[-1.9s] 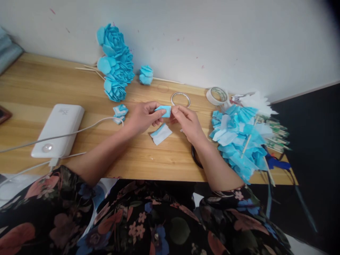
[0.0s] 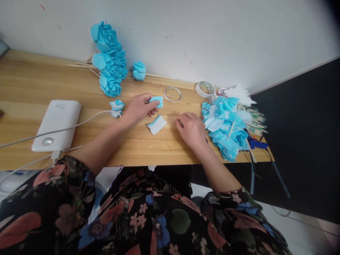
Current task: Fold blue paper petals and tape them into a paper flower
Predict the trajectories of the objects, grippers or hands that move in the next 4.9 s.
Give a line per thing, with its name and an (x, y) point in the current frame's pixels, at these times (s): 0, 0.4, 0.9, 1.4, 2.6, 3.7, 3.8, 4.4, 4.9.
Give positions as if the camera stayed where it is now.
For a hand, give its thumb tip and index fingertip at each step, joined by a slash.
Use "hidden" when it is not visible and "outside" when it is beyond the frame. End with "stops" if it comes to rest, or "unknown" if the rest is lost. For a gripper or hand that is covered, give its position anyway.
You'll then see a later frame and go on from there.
blue folded paper petal: (157, 102) (158, 101) (163, 108) (163, 111) (163, 112) (161, 108) (160, 109) (162, 113) (164, 105)
small white tape piece: (177, 119) (177, 119) (182, 104) hidden hidden hidden hidden hidden hidden
left hand: (159, 104)/(155, 106) (159, 103)/(156, 105) (163, 110)/(161, 114) (164, 112)/(160, 116) (163, 112)/(159, 117) (162, 107)/(162, 112) (162, 105)/(161, 111) (163, 108)/(158, 116) (166, 112)/(162, 113)
right hand: (178, 120)/(176, 123) (179, 117)/(178, 120) (183, 105)/(179, 109) (172, 105)/(168, 107) (171, 107)/(168, 108) (166, 109)/(163, 111) (166, 110)/(162, 111) (166, 109)/(163, 102) (166, 109)/(164, 96)

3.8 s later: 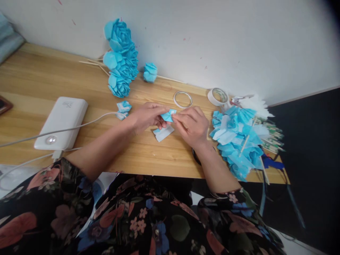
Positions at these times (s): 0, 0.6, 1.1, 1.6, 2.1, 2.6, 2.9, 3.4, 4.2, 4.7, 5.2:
blue folded paper petal: (168, 115) (170, 120) (173, 112) (175, 110) (171, 108) (174, 109) (173, 107) (174, 107) (171, 109) (172, 112) (172, 112)
small white tape piece: hidden hidden hidden hidden (184, 131) (184, 131) (184, 131) (192, 131) (181, 109) (180, 112) (180, 111)
left hand: (171, 111)/(170, 118) (171, 115)/(165, 122) (174, 119)/(170, 119) (169, 114)/(167, 116) (170, 114)/(166, 116) (173, 116)/(167, 118) (173, 115)/(168, 117) (173, 110)/(167, 116) (167, 112)/(166, 117) (169, 115)/(169, 122) (169, 115)/(169, 121)
right hand: (175, 117)/(170, 118) (175, 116)/(172, 108) (174, 116)/(174, 101) (177, 113)/(175, 102) (191, 104)/(188, 97) (191, 136)/(188, 136) (191, 134)/(189, 135) (194, 131)/(193, 132) (186, 107)/(181, 111) (184, 110)/(180, 114) (184, 111)/(177, 115)

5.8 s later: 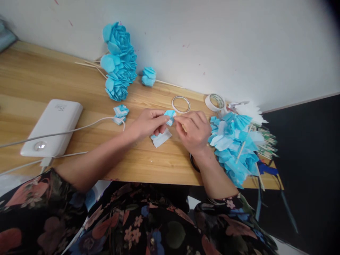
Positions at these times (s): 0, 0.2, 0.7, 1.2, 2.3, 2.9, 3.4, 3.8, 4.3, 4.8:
blue folded paper petal: (170, 117) (170, 117) (169, 118) (169, 119) (170, 117) (168, 114) (173, 118) (171, 119) (173, 119) (175, 124)
left hand: (167, 120)/(164, 128) (167, 119)/(163, 128) (169, 118)/(163, 129) (167, 122)/(162, 129) (170, 121)/(167, 129) (167, 117)/(165, 123) (170, 120)/(166, 127) (168, 124)/(163, 126) (168, 120)/(166, 120) (169, 125)/(168, 126)
right hand: (178, 117)/(173, 120) (178, 118)/(172, 120) (178, 118)/(174, 120) (187, 115)/(184, 118) (179, 118)/(174, 120) (180, 122)/(169, 113) (172, 121)/(171, 107) (176, 118)/(172, 107) (177, 115)/(174, 106) (180, 112)/(175, 106)

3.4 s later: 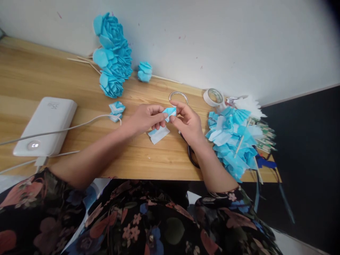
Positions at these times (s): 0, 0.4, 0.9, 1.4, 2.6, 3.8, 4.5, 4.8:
blue folded paper petal: (170, 113) (168, 114) (170, 115) (173, 120) (161, 116) (169, 111) (168, 107) (166, 104)
left hand: (167, 116)/(163, 123) (165, 120)/(160, 122) (165, 116)/(163, 116) (167, 120)/(165, 122) (167, 110)/(158, 113) (165, 117)/(159, 118) (163, 113)/(157, 115) (162, 110)/(157, 114)
right hand: (169, 117)/(168, 103) (173, 114)/(169, 103) (174, 111)/(171, 102) (177, 108)/(172, 101) (165, 117)/(162, 103) (169, 111)/(168, 99) (177, 97)/(172, 95) (165, 111)/(165, 97)

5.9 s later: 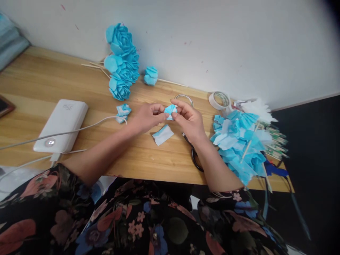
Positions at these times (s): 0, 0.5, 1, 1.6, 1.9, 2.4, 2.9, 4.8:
blue folded paper petal: (171, 111) (171, 120) (169, 112) (166, 118) (165, 119) (171, 110) (171, 111) (124, 113)
left hand: (167, 116)/(161, 119) (170, 122)/(163, 124) (169, 113)/(163, 116) (168, 113)/(165, 118) (168, 112)/(165, 117) (168, 116)/(162, 118) (167, 116)/(161, 119) (123, 110)/(122, 116)
right hand: (169, 113)/(169, 102) (170, 111)/(169, 102) (169, 112)/(171, 99) (163, 118)/(164, 103) (163, 118)/(164, 103) (173, 108)/(171, 100) (180, 103)/(174, 100) (177, 106)/(172, 102)

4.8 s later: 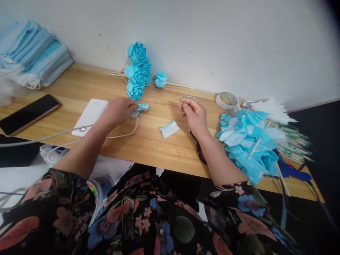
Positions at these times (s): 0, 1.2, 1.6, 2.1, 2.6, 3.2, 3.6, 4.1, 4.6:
white and blue paper piece: (169, 129) (169, 129) (169, 129) (169, 129) (169, 129) (171, 127) (171, 119) (170, 117) (166, 117)
left hand: (137, 108)/(136, 113) (142, 110)/(147, 111) (144, 96)/(144, 102) (143, 109)/(144, 107) (147, 108)/(148, 106) (170, 117)/(170, 120) (172, 106)/(174, 113) (169, 123)/(178, 106) (166, 113)/(172, 106)
right hand: (183, 104)/(179, 101) (178, 110)/(172, 108) (177, 112)/(172, 109) (178, 111)/(172, 109) (176, 116)/(172, 112) (179, 121)/(169, 108) (181, 115)/(171, 104) (181, 112)/(176, 99) (171, 120)/(169, 119)

